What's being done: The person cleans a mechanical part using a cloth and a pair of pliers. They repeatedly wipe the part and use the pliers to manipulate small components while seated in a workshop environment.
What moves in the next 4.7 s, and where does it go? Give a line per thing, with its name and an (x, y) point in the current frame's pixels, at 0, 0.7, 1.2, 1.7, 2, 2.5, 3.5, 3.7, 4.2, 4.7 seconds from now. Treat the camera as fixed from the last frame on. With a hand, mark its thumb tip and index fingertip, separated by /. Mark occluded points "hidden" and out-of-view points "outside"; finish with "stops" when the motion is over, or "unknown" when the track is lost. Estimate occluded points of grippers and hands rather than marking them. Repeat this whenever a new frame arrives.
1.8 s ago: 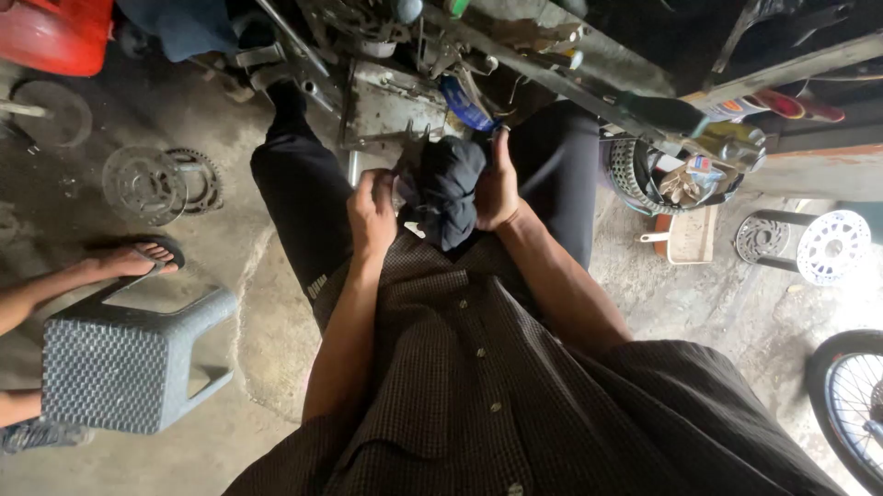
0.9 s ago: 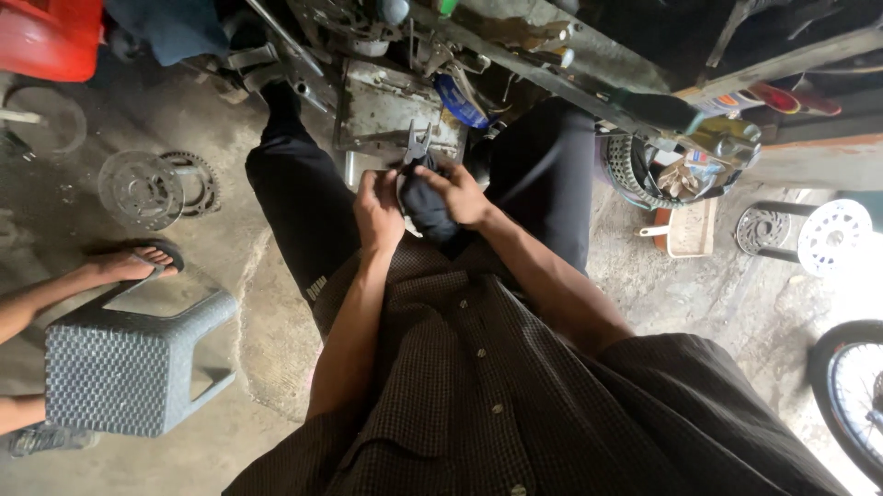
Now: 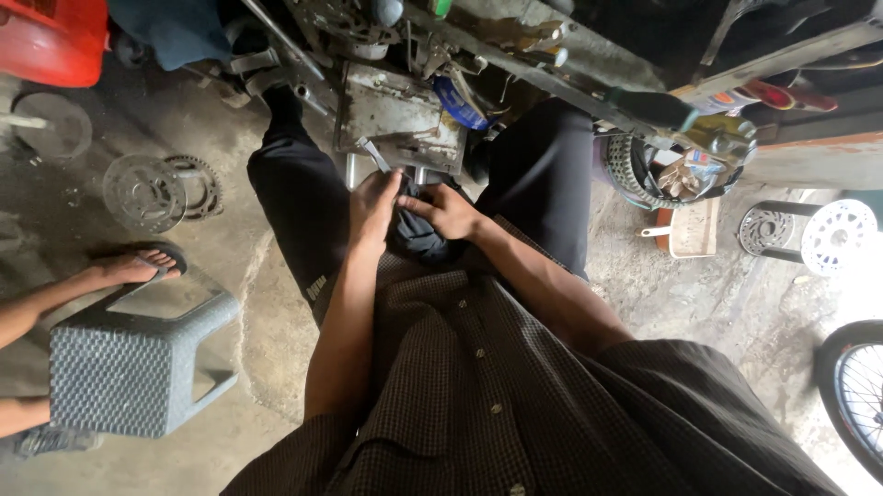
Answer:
dark blue cloth: (417, 229) (429, 164) (409, 186) (410, 194) (415, 181) (407, 172) (424, 212) (417, 197) (420, 165) (411, 212)
red-handled pliers: (382, 167) (385, 165) (367, 167) (383, 179) (386, 195) (378, 172) (409, 191) (390, 194) (399, 177) (376, 160)
left hand: (397, 175)/(402, 173) (397, 177)/(396, 194) (396, 195)/(381, 175) (389, 191)/(390, 195) (382, 207)/(390, 240) (361, 181)/(370, 204) (385, 188)/(390, 194) (372, 183)/(376, 189) (388, 193)/(399, 193) (358, 180)/(378, 197)
right hand: (402, 202)/(404, 205) (455, 136)/(428, 138) (400, 209)/(401, 186) (408, 209)/(401, 195) (406, 215)/(401, 192) (393, 194)/(392, 182) (419, 192)/(404, 185) (421, 196)/(400, 187) (397, 190)/(408, 170) (401, 207)/(392, 185)

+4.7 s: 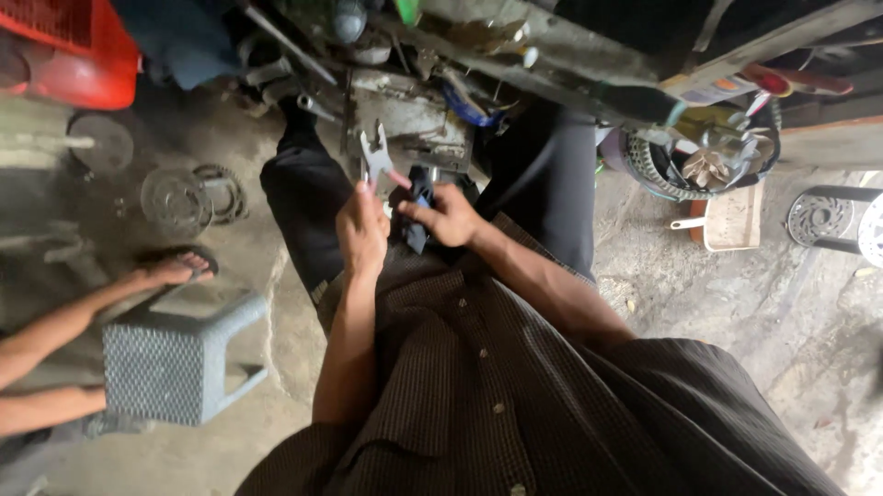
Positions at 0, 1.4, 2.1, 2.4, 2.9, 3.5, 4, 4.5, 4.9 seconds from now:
dark blue cloth: (415, 214) (428, 174) (420, 181) (420, 177) (410, 159) (422, 161) (419, 157) (465, 122) (423, 177)
red-handled pliers: (378, 165) (359, 171) (399, 198) (395, 198) (411, 214) (413, 212) (417, 220) (411, 222) (391, 219)
left hand: (361, 186)/(383, 202) (357, 189)/(377, 190) (399, 218)/(398, 220) (395, 208)/(399, 221) (403, 217)/(409, 231) (411, 221)/(411, 214) (398, 221)/(423, 222) (396, 239)/(413, 225) (395, 237)/(392, 230)
right hand: (404, 210)/(395, 189) (438, 160)/(432, 167) (421, 211)/(401, 186) (418, 202)/(404, 174) (416, 195)/(413, 177) (420, 182)/(413, 153) (418, 184)/(422, 166) (451, 141)/(458, 129) (431, 212)/(420, 178)

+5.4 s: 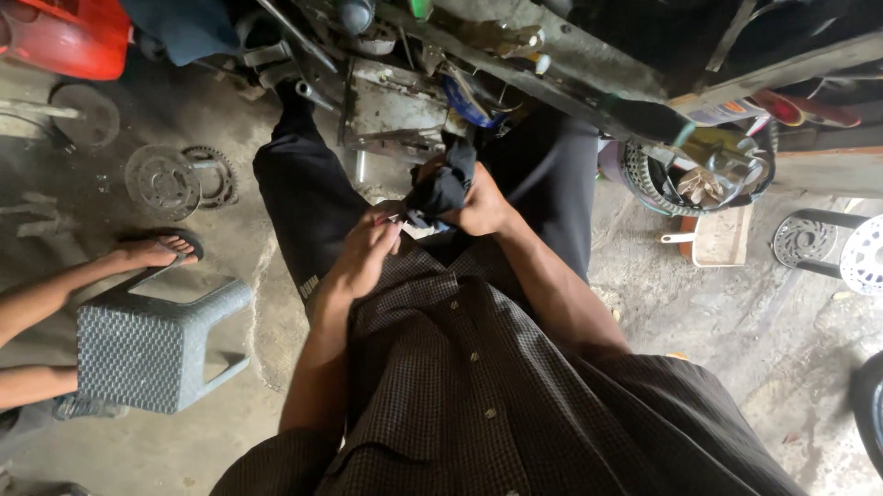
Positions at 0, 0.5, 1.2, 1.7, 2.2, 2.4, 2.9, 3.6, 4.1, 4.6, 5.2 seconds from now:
dark blue cloth: (444, 182) (448, 190) (428, 162) (422, 156) (461, 121) (401, 173) (436, 144) (423, 162) (419, 169) (413, 158) (388, 198)
red-handled pliers: (400, 218) (407, 245) (400, 216) (398, 205) (375, 216) (408, 231) (403, 231) (406, 220) (401, 223) (406, 224) (394, 248)
left hand: (392, 228)/(388, 248) (403, 253)/(392, 245) (420, 221)/(392, 221) (409, 215)/(388, 216) (394, 224)/(365, 241) (403, 229)/(385, 235) (422, 245)/(412, 256) (417, 227)/(412, 226) (395, 229)/(414, 231) (432, 228)/(407, 239) (366, 223)/(403, 251)
right hand: (434, 216)/(426, 186) (432, 226)/(439, 191) (418, 187)/(424, 165) (414, 187)/(418, 170) (465, 137)/(463, 134) (405, 200)/(403, 184) (420, 159)/(426, 150) (415, 181)/(419, 172) (430, 177)/(412, 165) (397, 172)/(406, 161) (385, 217)/(388, 207)

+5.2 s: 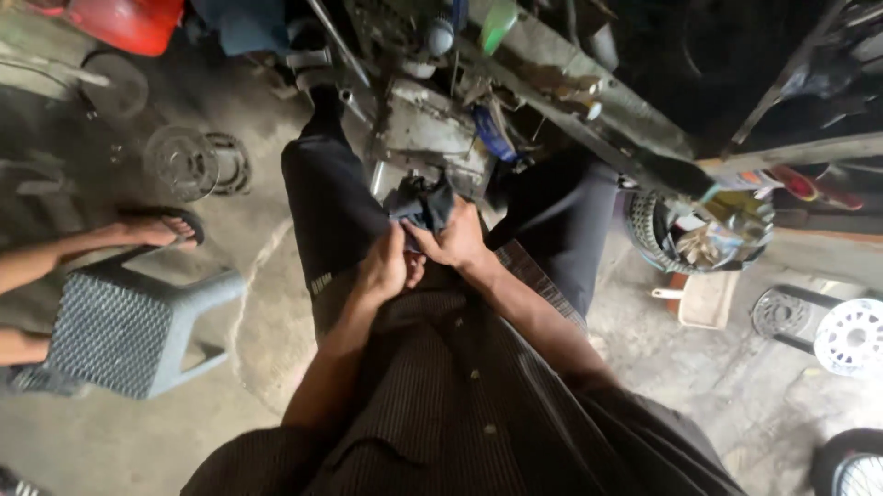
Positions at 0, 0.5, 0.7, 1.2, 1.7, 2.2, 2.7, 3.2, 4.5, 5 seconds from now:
dark blue cloth: (421, 204) (473, 174) (442, 217) (470, 191) (506, 175) (445, 195) (494, 168) (453, 170) (455, 189) (506, 194)
red-handled pliers: (411, 254) (425, 233) (425, 263) (424, 238) (438, 211) (444, 209) (449, 207) (435, 207) (438, 180) (433, 181)
left hand: (391, 225)/(417, 259) (395, 236)/(437, 261) (407, 230)/(439, 263) (399, 236)/(438, 270) (445, 234)/(426, 229) (459, 231)/(448, 213) (432, 222)/(422, 209) (427, 215)/(425, 194) (456, 198)/(448, 188) (442, 202)/(426, 189)
right hand: (414, 221)/(418, 212) (463, 185)/(469, 189) (445, 239)/(460, 198) (461, 228)/(472, 194) (550, 163)/(528, 164) (441, 224)/(449, 192) (479, 193)/(491, 169) (453, 211)/(456, 177) (447, 186)/(462, 153) (505, 188)/(515, 166)

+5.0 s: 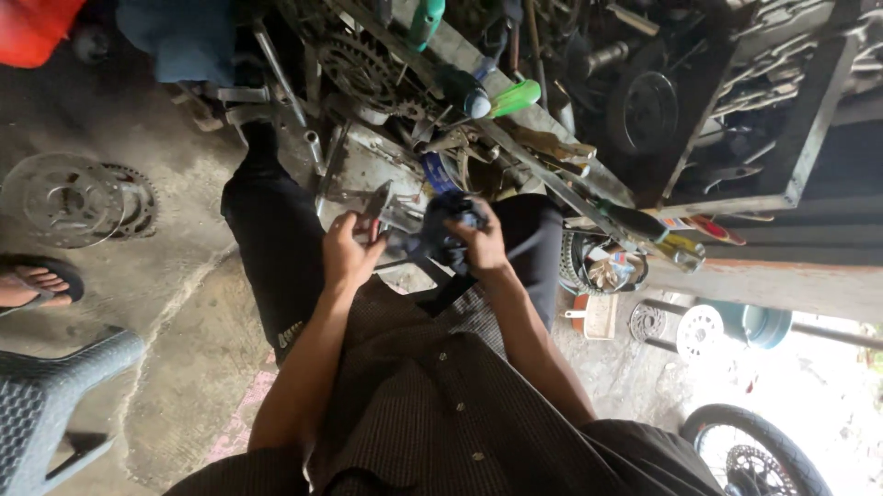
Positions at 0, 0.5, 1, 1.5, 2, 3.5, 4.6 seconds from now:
dark blue cloth: (447, 230) (384, 234) (393, 253) (435, 248) (386, 248) (412, 221) (424, 219)
red-handled pliers: (374, 216) (381, 230) (389, 244) (397, 258) (368, 248) (369, 249) (366, 225)
left hand: (384, 238)/(367, 225) (400, 266)/(393, 247) (395, 276)/(382, 234) (404, 265)/(393, 245) (372, 259)/(364, 237) (356, 267)/(363, 257) (336, 231)/(374, 245)
right hand: (447, 225)/(453, 204) (384, 255)/(376, 219) (408, 273)/(384, 221) (446, 271)/(421, 252) (395, 270)/(377, 222) (440, 210)/(432, 210) (465, 196)/(431, 186)

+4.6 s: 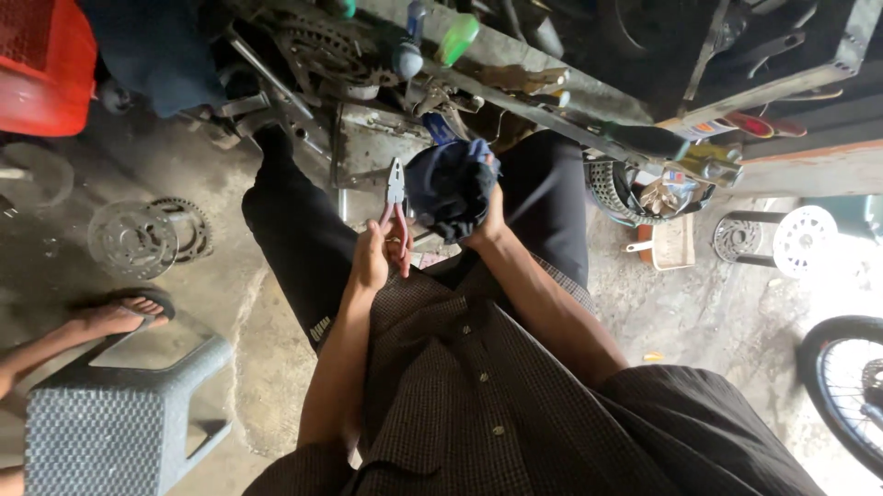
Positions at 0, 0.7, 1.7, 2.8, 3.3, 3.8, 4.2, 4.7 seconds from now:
dark blue cloth: (450, 189) (399, 239) (397, 259) (397, 251) (383, 250) (397, 238) stops
red-handled pliers: (395, 209) hidden (360, 224) (423, 232) (382, 211) (391, 198) (396, 198) (379, 219)
left hand: (366, 224)/(410, 226) (356, 228)/(359, 252) (361, 234)/(353, 250) (419, 237)/(413, 214) (394, 211)/(379, 208) (373, 216)/(364, 229) (372, 215)/(367, 224) (363, 232)/(356, 248)
right hand: (487, 152)/(448, 152) (392, 222)/(386, 211) (396, 233)/(384, 240) (394, 259)/(386, 243) (388, 272)/(403, 249) (407, 255)/(397, 214) stops

